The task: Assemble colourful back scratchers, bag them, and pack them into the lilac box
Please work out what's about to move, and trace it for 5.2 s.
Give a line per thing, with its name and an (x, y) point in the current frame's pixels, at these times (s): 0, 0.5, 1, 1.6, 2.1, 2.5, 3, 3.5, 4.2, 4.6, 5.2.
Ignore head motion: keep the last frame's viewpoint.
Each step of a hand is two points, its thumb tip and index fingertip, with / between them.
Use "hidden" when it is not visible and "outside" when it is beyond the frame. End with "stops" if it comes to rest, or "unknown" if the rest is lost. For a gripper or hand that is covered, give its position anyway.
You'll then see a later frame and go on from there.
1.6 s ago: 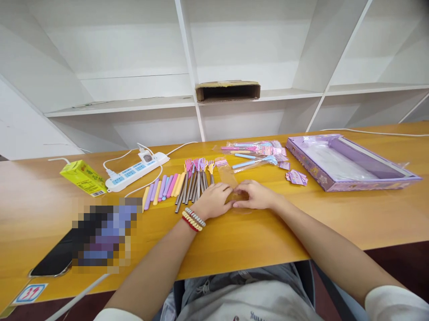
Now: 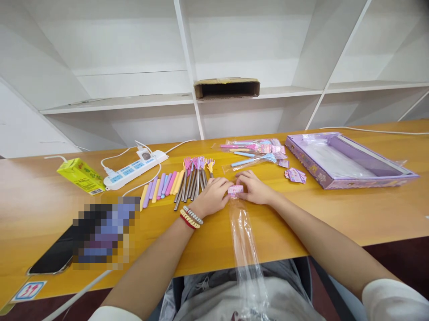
clear plastic bag: (246, 250) (225, 240) (226, 238) (235, 230) (238, 233) (238, 232) (240, 232) (244, 241) (241, 238) (226, 183) (285, 128)
pink paper label: (235, 190) (232, 185) (236, 183) (259, 160) hidden hidden hidden (298, 174) (298, 174) hidden hidden
left hand: (231, 194)/(235, 186) (229, 187)/(230, 174) (230, 188)/(232, 175) (219, 184)/(220, 171) (221, 187)/(225, 173) (221, 187)/(225, 177) (222, 187)/(225, 177) (230, 193)/(233, 181) (228, 185)/(229, 175) (204, 170)/(197, 166) (224, 184)/(220, 171)
right hand: (237, 195)/(237, 188) (237, 185)/(235, 186) (237, 181)/(239, 181) (263, 158)/(263, 156) (284, 161)/(288, 165) (287, 168)/(294, 165) (287, 169)/(295, 166) (238, 188)/(238, 189) (236, 187)/(236, 186) (234, 209)/(229, 173) (287, 145)/(292, 136)

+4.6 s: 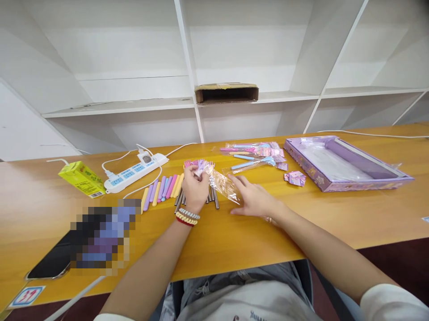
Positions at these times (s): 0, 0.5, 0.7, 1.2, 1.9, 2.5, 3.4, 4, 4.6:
clear plastic bag: (227, 186) (283, 132) (309, 131) (308, 143) stops
clear plastic bag with purple label: (256, 164) (256, 164) (256, 164) (256, 164) (252, 168) (242, 179) (207, 163) (203, 171) (202, 174)
blue telescopic back scratcher: (257, 162) (257, 162) (257, 162) (257, 162) (253, 167) (243, 170) (207, 162) (205, 172) (205, 176)
blue handle grip: (239, 170) (239, 170) (239, 170) (239, 170) (242, 172) (240, 193) (220, 180) (225, 181) (228, 185)
left hand: (204, 173)/(198, 169) (224, 187)/(220, 174) (228, 195)/(228, 188) (228, 198)/(227, 194) (228, 199)/(227, 195) (234, 189)/(233, 187) (225, 180)/(220, 174) (222, 177)/(217, 174) (207, 169)/(205, 170)
right hand: (234, 212)/(229, 176) (286, 149)/(290, 140) (312, 146)/(317, 140) (304, 150)/(313, 146) (253, 169)/(249, 168) (241, 177)/(233, 177) (231, 194)/(231, 179) (233, 188)/(231, 183) (234, 190)/(236, 191)

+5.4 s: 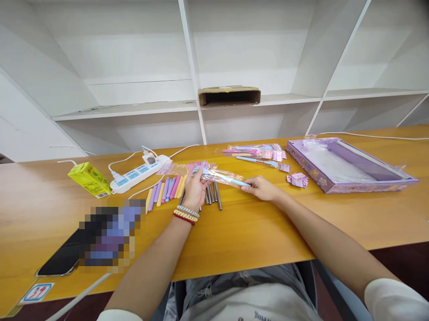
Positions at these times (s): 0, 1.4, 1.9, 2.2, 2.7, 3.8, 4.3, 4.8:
clear plastic bag with purple label: (204, 174) (230, 191) (235, 183) (234, 188) stops
blue telescopic back scratcher: (218, 177) (237, 162) (233, 165) (222, 183) (228, 190) (236, 160) (238, 159) (242, 167)
blue handle grip: (240, 184) (248, 179) (245, 176) (239, 194) (215, 208) (157, 170) (150, 170) (172, 181)
left hand: (201, 167)/(203, 171) (226, 181)/(222, 173) (240, 204)/(242, 196) (232, 184)/(234, 182) (233, 186)/(232, 190) (177, 171)/(183, 169) (172, 169)/(174, 166) (189, 170)/(183, 178)
right hand: (243, 188)/(247, 192) (240, 194)/(252, 188) (242, 179)/(251, 188) (236, 200)/(246, 204) (243, 183)/(239, 181) (317, 141)/(311, 147) (340, 143)/(334, 147) unknown

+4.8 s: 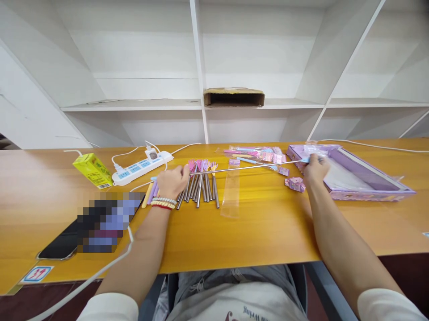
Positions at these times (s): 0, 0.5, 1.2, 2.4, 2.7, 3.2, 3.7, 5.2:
blue telescopic back scratcher: (241, 168) (224, 184) (236, 164) (235, 165) (233, 166) (239, 175) (255, 178) (259, 173)
blue handle grip: (172, 177) (192, 190) hidden (157, 167) (189, 171) (223, 179) (240, 183) (247, 182)
left hand: (189, 167)/(183, 175) (232, 190)/(220, 185) (168, 168)/(168, 171) (156, 170)/(151, 163) (183, 172)/(180, 173) (221, 183)/(213, 183) (237, 190)/(235, 188) (261, 192)/(245, 185)

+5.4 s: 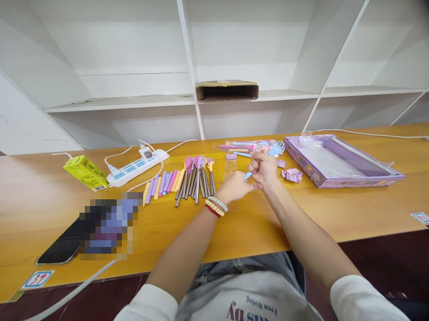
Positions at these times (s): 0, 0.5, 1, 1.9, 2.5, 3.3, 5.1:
blue telescopic back scratcher: (259, 166) (258, 167) (250, 168) (266, 165) (269, 168) (252, 176) (196, 185)
blue handle grip: (247, 177) (246, 181) (237, 175) (247, 179) (209, 181) (166, 183) (172, 170)
left hand: (263, 186)/(247, 188) (258, 188)/(242, 192) (241, 178)/(240, 178) (259, 184)/(243, 189) (207, 169)/(205, 173) (194, 162)/(191, 165) (194, 174)/(190, 176)
right hand: (250, 154)/(266, 160) (254, 157)/(267, 162) (249, 159)/(255, 166) (260, 153)/(273, 160) (275, 152)/(277, 161) (269, 154)/(260, 164) (246, 161)/(246, 161)

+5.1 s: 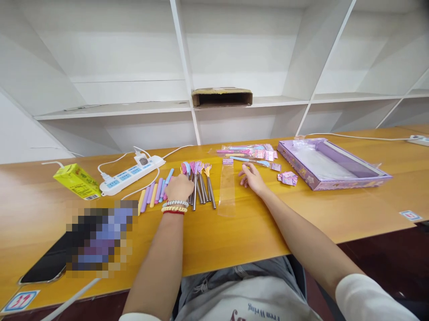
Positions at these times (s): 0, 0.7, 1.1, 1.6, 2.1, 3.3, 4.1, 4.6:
clear plastic bag with purple label: (227, 187) (227, 187) (227, 177) (225, 178) (222, 178) (230, 199) (231, 224) (225, 237)
bagged pink back scratcher: (247, 155) (247, 155) (247, 155) (247, 155) (237, 150) (246, 155) (243, 165) (243, 165)
left hand: (192, 180)/(187, 182) (214, 177)/(211, 178) (238, 194)/(233, 194) (238, 194)/(232, 192) (237, 195)/(230, 191) (238, 195)/(238, 189) (241, 197)/(240, 191) (238, 190)/(235, 186)
right hand: (243, 166)/(242, 165) (239, 174)/(239, 176) (241, 175)/(240, 174) (245, 159)/(244, 153) (249, 156)/(248, 152) (268, 159)/(268, 155) (246, 173)/(247, 169) (243, 175)/(243, 177)

